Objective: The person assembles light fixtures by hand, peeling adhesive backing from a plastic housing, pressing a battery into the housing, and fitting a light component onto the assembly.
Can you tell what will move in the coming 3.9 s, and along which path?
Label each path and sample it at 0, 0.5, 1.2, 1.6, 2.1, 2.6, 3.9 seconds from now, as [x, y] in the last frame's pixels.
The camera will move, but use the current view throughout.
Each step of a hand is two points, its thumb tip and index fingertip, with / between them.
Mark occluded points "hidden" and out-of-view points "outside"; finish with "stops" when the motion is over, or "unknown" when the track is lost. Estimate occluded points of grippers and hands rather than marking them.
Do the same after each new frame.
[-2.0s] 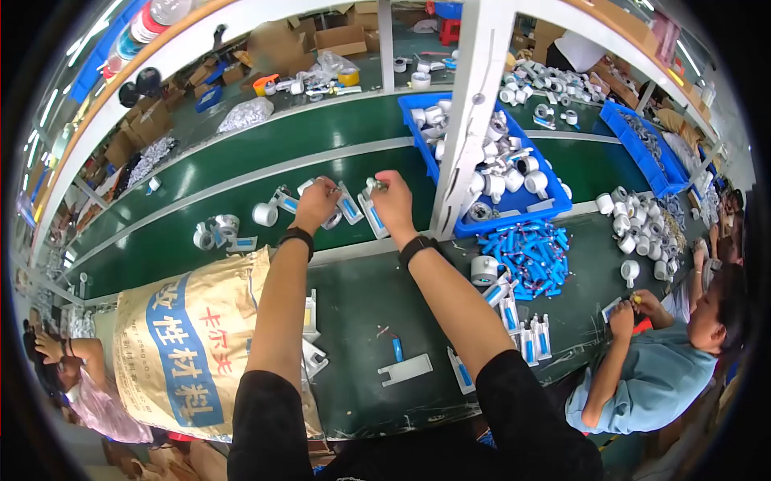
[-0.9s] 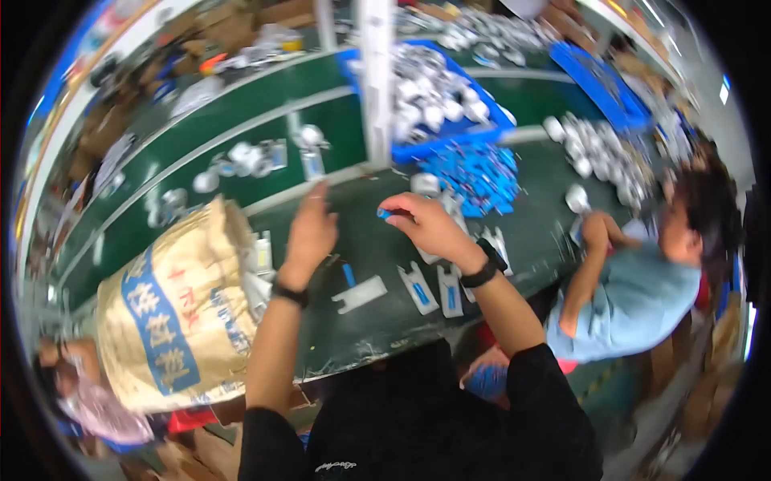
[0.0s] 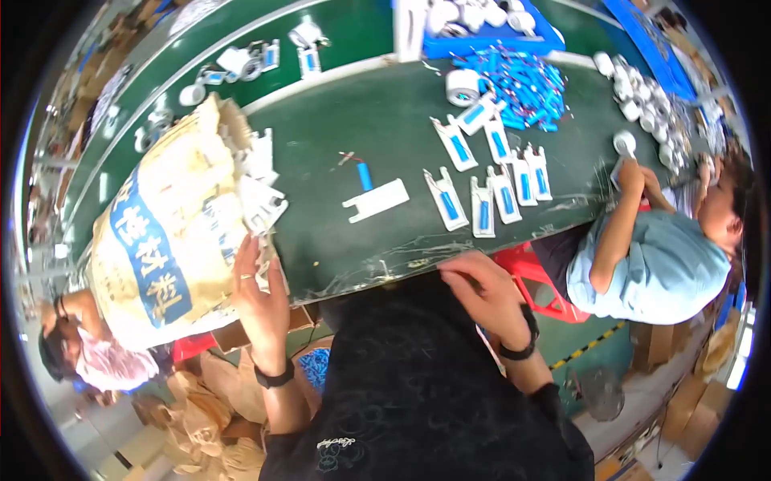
blue battery with wire: [365, 176] [370, 168] [411, 210] [382, 217] [385, 220] [388, 219] hidden
white plastic housing: [377, 200] [377, 200] [386, 222] [380, 227] [382, 218] [382, 217] hidden
left hand: [268, 263]/[253, 238] [346, 231]/[322, 204] [374, 229]/[371, 188] [370, 218]/[376, 204] [371, 228]/[378, 193] [369, 225]/[367, 174] [443, 105]/[428, 84]
right hand: [450, 278]/[445, 264] [360, 164]/[368, 149] [411, 225]/[410, 189] [389, 231]/[386, 214] [396, 228]/[392, 216] [398, 229]/[397, 222] [488, 96]/[500, 88]

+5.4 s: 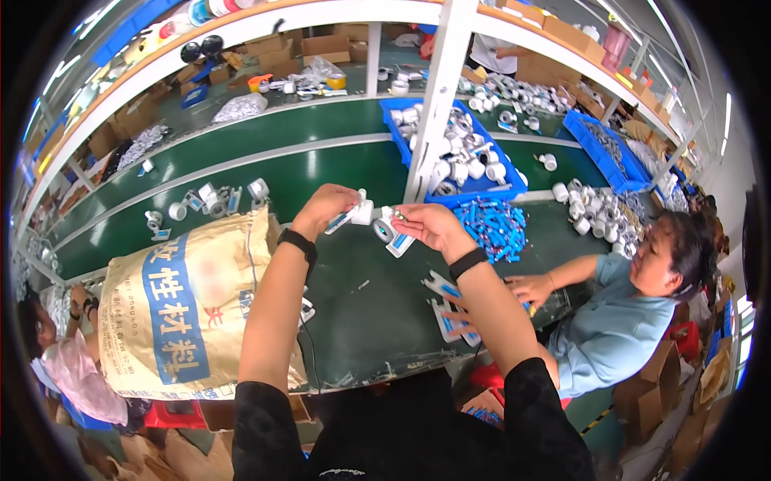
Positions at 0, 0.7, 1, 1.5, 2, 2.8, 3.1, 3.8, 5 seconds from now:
white lamp head with battery housing: [353, 214] [324, 173] [321, 173] [311, 176] [301, 176] [287, 181] [274, 199] stops
white lamp head with battery housing: [392, 232] [348, 176] [344, 176] [336, 174] [326, 170] [316, 171] [320, 208] stops
large printed brown paper sack: [190, 313] [190, 313] [190, 313] [190, 313] [190, 313] [190, 313] [193, 307] [189, 295] [225, 305]
bunch of white plastic housings: [295, 297] [295, 297] [295, 297] [295, 297] [295, 297] [295, 297] [295, 297] [285, 273] [339, 282]
left hand: [358, 195]/[361, 199] [320, 172]/[320, 176] [317, 174]/[316, 175] [301, 175]/[300, 177] [294, 176]/[292, 177] [287, 184]/[261, 167] [293, 252]/[286, 243] [226, 296]/[229, 270] [338, 338]/[340, 328]
right hand: [404, 209]/[397, 209] [354, 181]/[360, 175] [353, 185]/[357, 181] [342, 186]/[347, 181] [336, 184]/[340, 180] [333, 198]/[332, 177] [294, 273]/[305, 250] [216, 310]/[207, 290] [396, 288]/[399, 262]

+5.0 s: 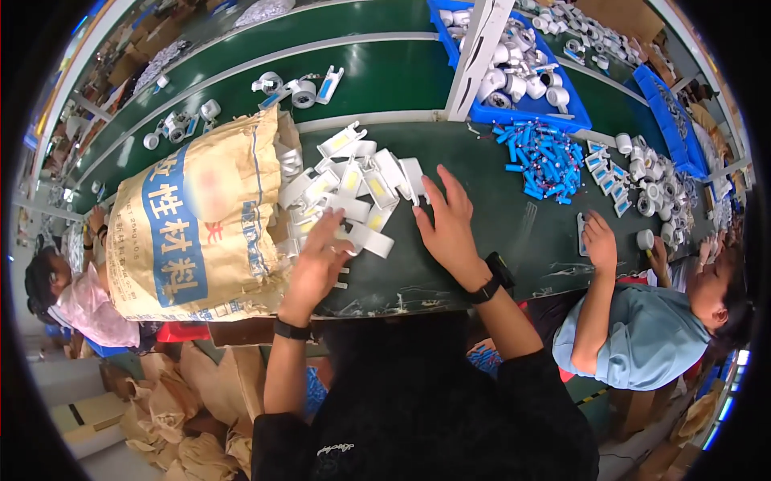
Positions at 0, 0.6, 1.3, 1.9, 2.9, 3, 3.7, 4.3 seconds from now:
white plastic housing: hidden [433, 249] [417, 259] [420, 264] [530, 246] stops
white plastic housing: [413, 180] [413, 180] [413, 180] [413, 180] [416, 180] [419, 178] [407, 248] [423, 262]
yellow adhesive backing strips: hidden [435, 252] [419, 261] [420, 265] hidden hidden [405, 252] [446, 247]
left hand: [346, 257]/[349, 247] [395, 248]/[400, 219] [403, 248]/[416, 230] [411, 256]/[419, 236] [402, 182]/[429, 171] [408, 178]/[432, 165] [392, 217]/[413, 219] [415, 227]/[432, 235]
right hand: [423, 207]/[430, 176] [447, 269]/[444, 253] [429, 288]/[426, 277] [430, 283]/[428, 275] [510, 294]/[506, 296] [508, 295]/[504, 297] [419, 276]/[413, 265] [462, 257]/[462, 249]

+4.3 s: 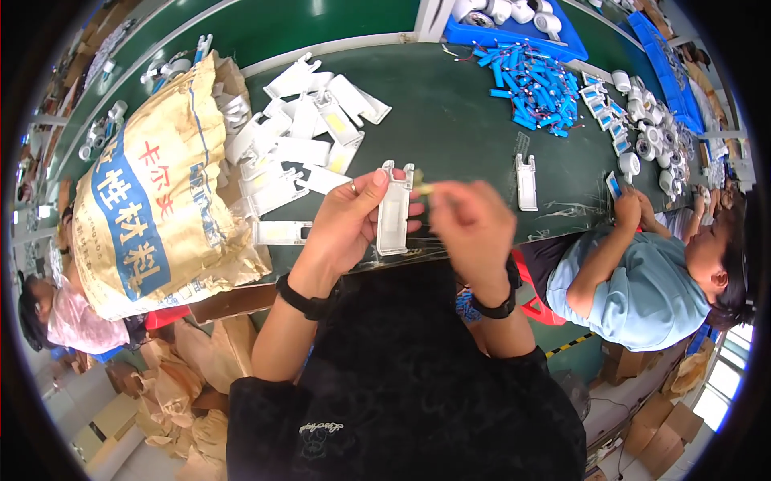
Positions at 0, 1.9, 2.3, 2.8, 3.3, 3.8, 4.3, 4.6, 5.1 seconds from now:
white plastic housing: [394, 209] [500, 179] stops
white plastic housing: [325, 180] [357, 222] [363, 226] [369, 233] [417, 221] [417, 211] stops
yellow adhesive backing strips: [422, 189] [359, 212] [364, 216] [374, 223] [479, 251] hidden hidden hidden hidden
left hand: [380, 168]/[404, 174] [342, 209]/[357, 178] [348, 207]/[368, 187] [356, 212]/[376, 193] [412, 187]/[414, 170] [282, 391]/[278, 385] [269, 316]/[261, 293] [290, 312]/[284, 302] [449, 133]/[456, 98]
right hand: [443, 200]/[441, 190] [372, 237]/[360, 228] [380, 240]/[366, 231] [387, 236]/[380, 225] [483, 221]/[479, 242] [260, 340]/[270, 345] [269, 241]/[273, 252] [326, 333]/[313, 319] [562, 151]/[566, 140]

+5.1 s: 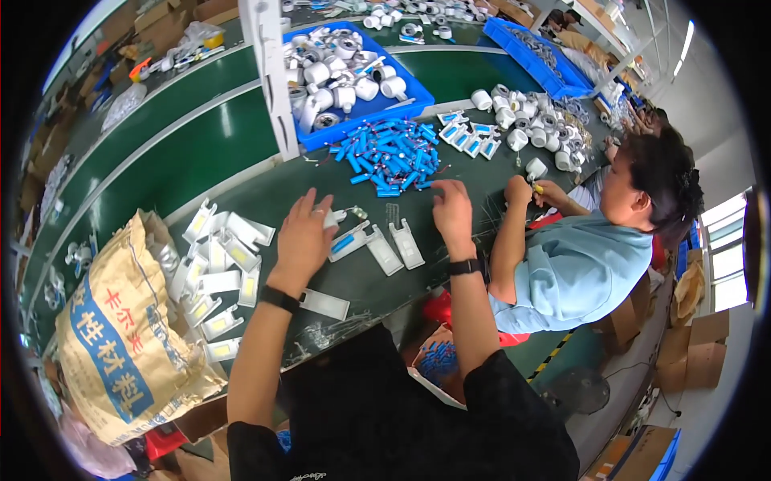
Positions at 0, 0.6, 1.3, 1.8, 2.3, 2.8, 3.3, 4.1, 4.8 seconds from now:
white plastic housing: [406, 244] [406, 244] [406, 244] [406, 244] [406, 244] [406, 244] [406, 244] [406, 244] [334, 270]
white plastic housing: [383, 250] [383, 250] [385, 261] [333, 306] [329, 281] [328, 278] [415, 228] [485, 210] [485, 210]
blue battery with wire: hidden [438, 215] [420, 261] [354, 306] [370, 276] [334, 283] [421, 230] [485, 211] [485, 211]
left hand: [329, 229]/[325, 198] [412, 263]/[393, 225] [390, 288]/[379, 230] [330, 316]/[314, 266] [326, 284]/[315, 253] [333, 292]/[322, 257] [325, 293]/[314, 264] [316, 288]/[313, 273] [331, 276]/[326, 250]
right hand: [438, 197]/[438, 186] [443, 223]/[440, 212] [412, 267]/[416, 257] [350, 313]/[353, 297] [373, 285]/[367, 266] [346, 297]/[345, 280] [423, 249]/[423, 238] [437, 222]/[449, 208] [421, 224]/[424, 209]

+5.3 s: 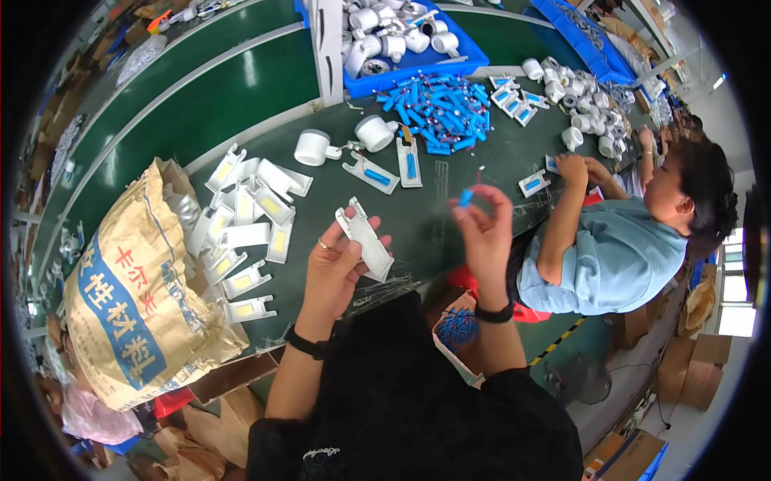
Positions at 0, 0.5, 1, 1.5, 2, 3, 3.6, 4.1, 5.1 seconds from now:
white plastic housing: [365, 240] [364, 244] [511, 151] [523, 143] stops
white plastic housing: [402, 253] [402, 253] [402, 253] [360, 279] [352, 280] [354, 239] [514, 153] stops
blue battery with wire: [465, 198] [368, 242] [514, 156] [524, 146] stops
blue battery with wire: hidden hidden hidden hidden [437, 162] [363, 238] [516, 158] stops
white lamp head with battery housing: [341, 160] [341, 160] [341, 160] [341, 160] [341, 160] [341, 160] [341, 160] [339, 165] [326, 169]
left hand: [358, 242]/[353, 205] [364, 255]/[359, 221] [347, 256]/[338, 214] [348, 293]/[354, 263] [335, 286]/[332, 236] [348, 234]/[338, 200] [357, 245]/[354, 225] [308, 274]/[302, 257] [329, 159]/[329, 168]
right hand: [461, 209]/[466, 195] [378, 257]/[376, 237] [509, 167]/[515, 160] [437, 176]/[441, 165] [445, 166]/[446, 158] [375, 254]/[373, 235] [515, 165]/[526, 157] [368, 206]/[378, 176] [408, 136]/[414, 131]

